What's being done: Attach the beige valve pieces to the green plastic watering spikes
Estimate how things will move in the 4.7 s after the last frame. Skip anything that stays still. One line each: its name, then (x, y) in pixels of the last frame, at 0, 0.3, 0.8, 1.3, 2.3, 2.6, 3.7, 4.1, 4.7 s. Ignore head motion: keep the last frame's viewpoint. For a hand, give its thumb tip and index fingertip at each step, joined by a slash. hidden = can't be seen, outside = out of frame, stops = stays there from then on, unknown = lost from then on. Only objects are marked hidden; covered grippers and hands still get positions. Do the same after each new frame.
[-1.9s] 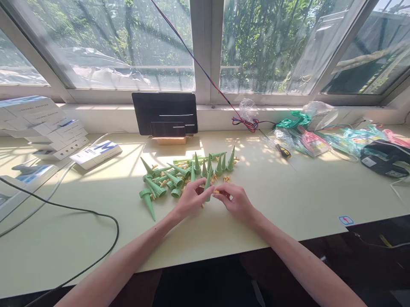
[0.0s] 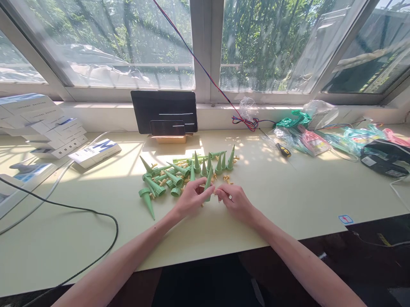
right hand: (217, 190)/(219, 201) (214, 195)/(215, 199) (215, 192)/(215, 196) (214, 196)/(215, 198) (215, 194)/(214, 198) (215, 194)/(217, 201) (216, 194)/(222, 204) (216, 195)/(224, 204) (214, 193)/(213, 195)

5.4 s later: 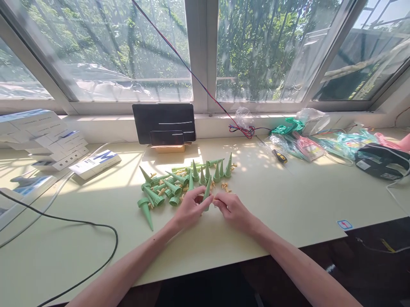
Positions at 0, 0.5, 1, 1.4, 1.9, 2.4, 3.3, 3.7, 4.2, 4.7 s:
green plastic watering spike: (207, 194) (207, 193) (207, 193) (201, 188) (202, 187) (201, 187) (207, 193) (208, 195) (211, 201) (209, 201)
small beige valve piece: (213, 200) (213, 200) (213, 200) (209, 191) (207, 191) (207, 190) (213, 194) (214, 195) (214, 195) (214, 199)
left hand: (214, 196)/(210, 202) (213, 196)/(210, 202) (214, 194)/(210, 202) (207, 190)/(208, 192) (207, 193)/(207, 195) (208, 191)/(208, 192) (213, 195)/(212, 197) (214, 201)/(213, 201) (207, 201)/(217, 198) (210, 201)/(217, 194)
right hand: (215, 201)/(220, 210) (214, 200)/(218, 210) (215, 201)/(219, 210) (210, 193)/(217, 201) (209, 188)/(216, 203) (210, 185)/(216, 203) (215, 183)/(220, 205) (215, 182)/(226, 200) stops

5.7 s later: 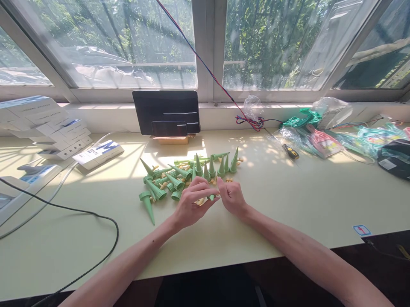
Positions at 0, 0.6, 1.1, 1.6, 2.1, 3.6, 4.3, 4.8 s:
small beige valve piece: (217, 195) (217, 196) (218, 196) (218, 196) (218, 192) (213, 188) (214, 187) (215, 183)
left hand: (218, 198)/(223, 194) (216, 198)/(223, 194) (214, 199)/(224, 194) (214, 198)/(224, 194) (217, 195)/(221, 190) (215, 193)/(217, 192) (215, 193)/(211, 199) (214, 193)/(216, 188)
right hand: (219, 180)/(229, 195) (217, 179)/(226, 196) (217, 182)/(227, 195) (216, 183)/(226, 194) (217, 176)/(228, 195) (214, 180)/(226, 196) (215, 188)/(213, 188) (217, 185)/(217, 188)

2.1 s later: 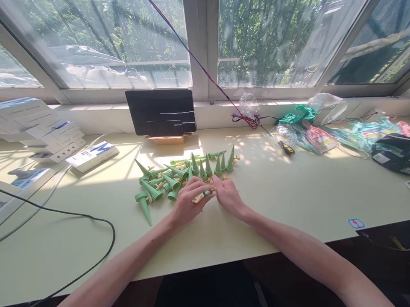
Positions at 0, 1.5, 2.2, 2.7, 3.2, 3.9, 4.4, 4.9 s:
green plastic watering spike: (207, 193) (204, 191) (206, 191) (204, 192) (198, 186) (157, 211) (158, 208) (157, 206)
small beige valve piece: (215, 191) (209, 187) (210, 186) (211, 182) hidden hidden hidden hidden
left hand: (214, 194)/(217, 189) (211, 192)/(213, 191) (212, 192)/(207, 198) (210, 192)/(212, 187) (229, 227)/(218, 233) (226, 224)/(228, 225) unknown
right hand: (213, 176)/(224, 193) (210, 179)/(223, 194) (211, 187)/(209, 188) (213, 184)/(214, 187) (206, 176)/(207, 181) (161, 202)/(167, 209) (159, 204)/(163, 209) (169, 193)/(174, 201)

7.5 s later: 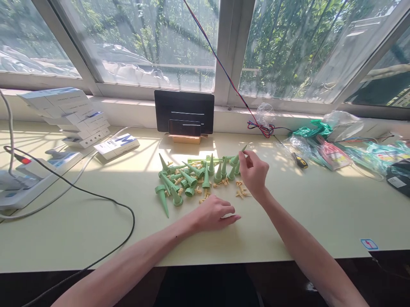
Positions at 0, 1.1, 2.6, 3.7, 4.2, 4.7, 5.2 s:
green plastic watering spike: (238, 157) (228, 196) (230, 197) (231, 199) stops
green plastic watering spike: (218, 175) (218, 175) (218, 175) (220, 178) (220, 183) (229, 150) (224, 161)
left hand: (239, 215)/(226, 219) (228, 201)/(223, 205) (231, 202)/(225, 206) (231, 204)/(229, 207) (230, 205)/(228, 207) stops
right hand: (242, 153)/(241, 157) (237, 162)/(234, 161) (229, 159)/(229, 151) (221, 183)/(218, 182) (223, 185)/(216, 183) (230, 151)/(228, 151) (224, 165)/(226, 165)

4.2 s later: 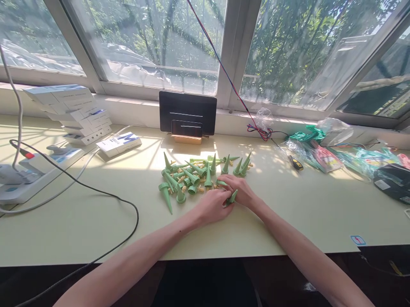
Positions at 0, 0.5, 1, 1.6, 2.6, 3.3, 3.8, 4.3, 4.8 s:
green plastic watering spike: (232, 198) (232, 198) (231, 199) (232, 198) (226, 193) (215, 174) (213, 170) (215, 170) (227, 189)
green plastic watering spike: (222, 182) (232, 150) (226, 161) stops
left hand: (230, 204)/(228, 206) (231, 204)/(226, 208) (230, 204)/(226, 207) (229, 204)/(225, 207) (226, 198)/(222, 202) (221, 179)/(218, 182) (220, 175)/(218, 173) (220, 176)/(218, 182) (229, 192)/(224, 195)
right hand: (224, 185)/(217, 183) (232, 151)/(230, 152) (225, 165)/(226, 165) (223, 174)/(224, 167) (239, 176)/(236, 175) (236, 178)/(233, 179) (235, 179)/(231, 177) (240, 184)/(240, 187) (239, 193)/(240, 193)

